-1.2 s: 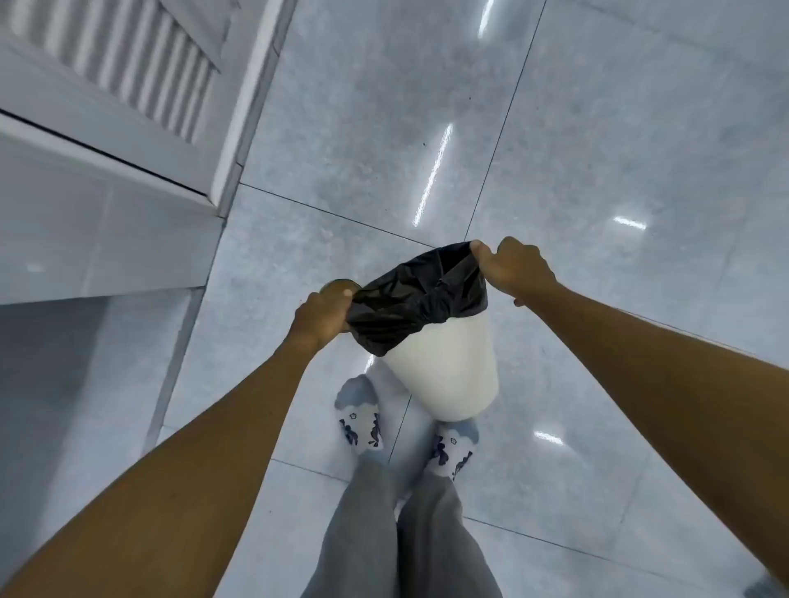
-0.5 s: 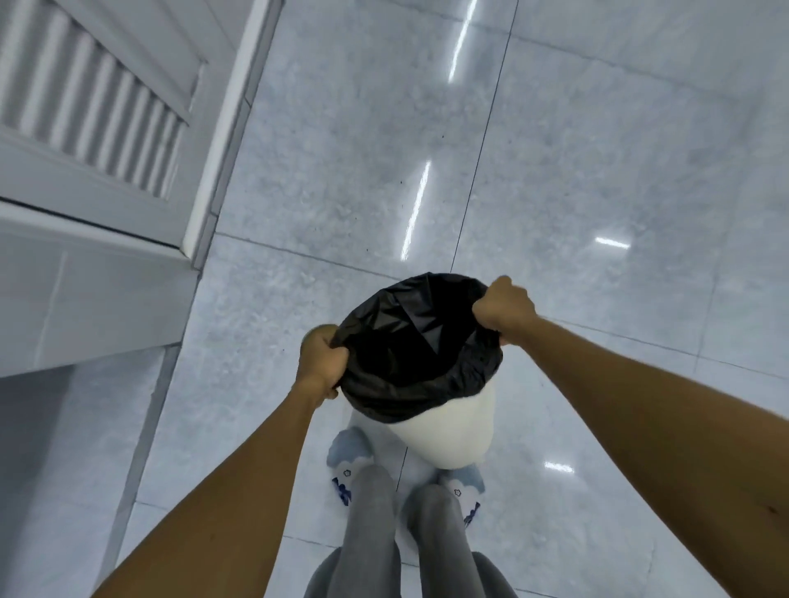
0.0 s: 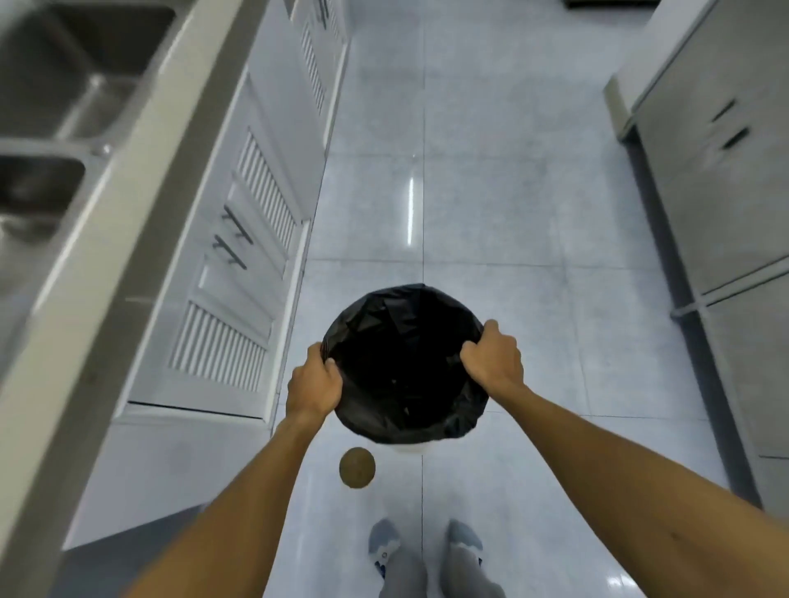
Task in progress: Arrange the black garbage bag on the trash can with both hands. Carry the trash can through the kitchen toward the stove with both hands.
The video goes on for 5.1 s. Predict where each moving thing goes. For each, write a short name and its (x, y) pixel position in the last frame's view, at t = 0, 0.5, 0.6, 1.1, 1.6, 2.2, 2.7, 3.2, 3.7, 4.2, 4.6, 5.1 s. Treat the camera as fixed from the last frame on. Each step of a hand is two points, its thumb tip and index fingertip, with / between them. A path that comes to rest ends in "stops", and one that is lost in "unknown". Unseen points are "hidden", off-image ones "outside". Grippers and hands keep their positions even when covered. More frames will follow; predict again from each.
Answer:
white trash can lined with a black garbage bag: (406, 366) (481, 268) (499, 262) (549, 162) (590, 8) outside outside outside outside outside outside outside
left hand: (328, 358)/(324, 350) (340, 248)/(346, 235) (351, 239)/(349, 225) (409, 60)/(398, 96) outside outside outside outside outside outside outside outside
right hand: (473, 345)/(483, 339) (623, 211)/(618, 234) (652, 197)/(642, 226) (735, 70)/(731, 115) outside outside outside outside outside outside outside outside

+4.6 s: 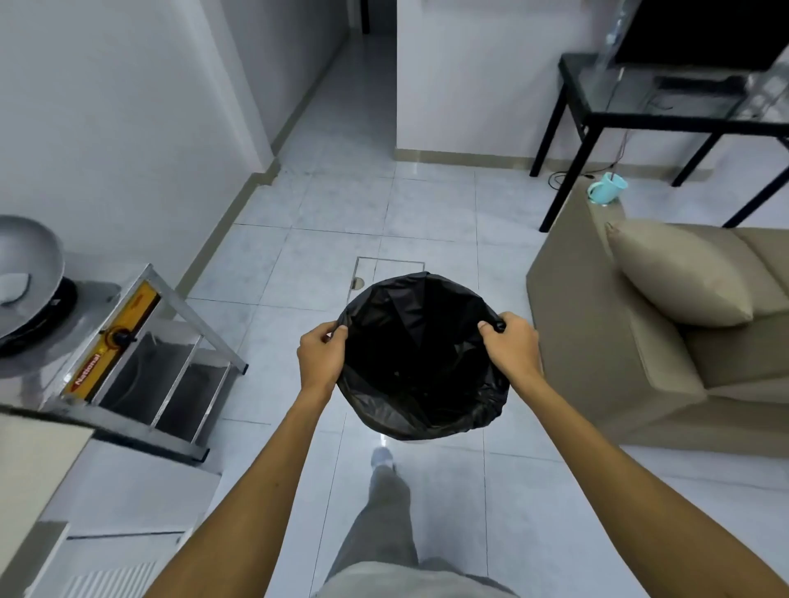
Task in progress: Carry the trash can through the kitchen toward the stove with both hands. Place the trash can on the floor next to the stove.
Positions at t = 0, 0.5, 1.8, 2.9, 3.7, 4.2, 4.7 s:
white trash can lined with a black garbage bag: (423, 356) (376, 206) (248, 194) (257, 293) (253, 298) (227, 297) (212, 298)
left hand: (342, 329)/(348, 326) (316, 200)/(318, 202) (220, 218)/(214, 224) (245, 314)/(239, 319) (242, 319)/(235, 325) (216, 317)/(212, 321) (197, 317)/(193, 322)
right hand: (485, 323)/(488, 334) (418, 183)/(420, 191) (249, 165)/(251, 168) (258, 272)/(259, 273) (258, 280)/(255, 277) (239, 277)/(233, 276) (223, 275)/(216, 276)

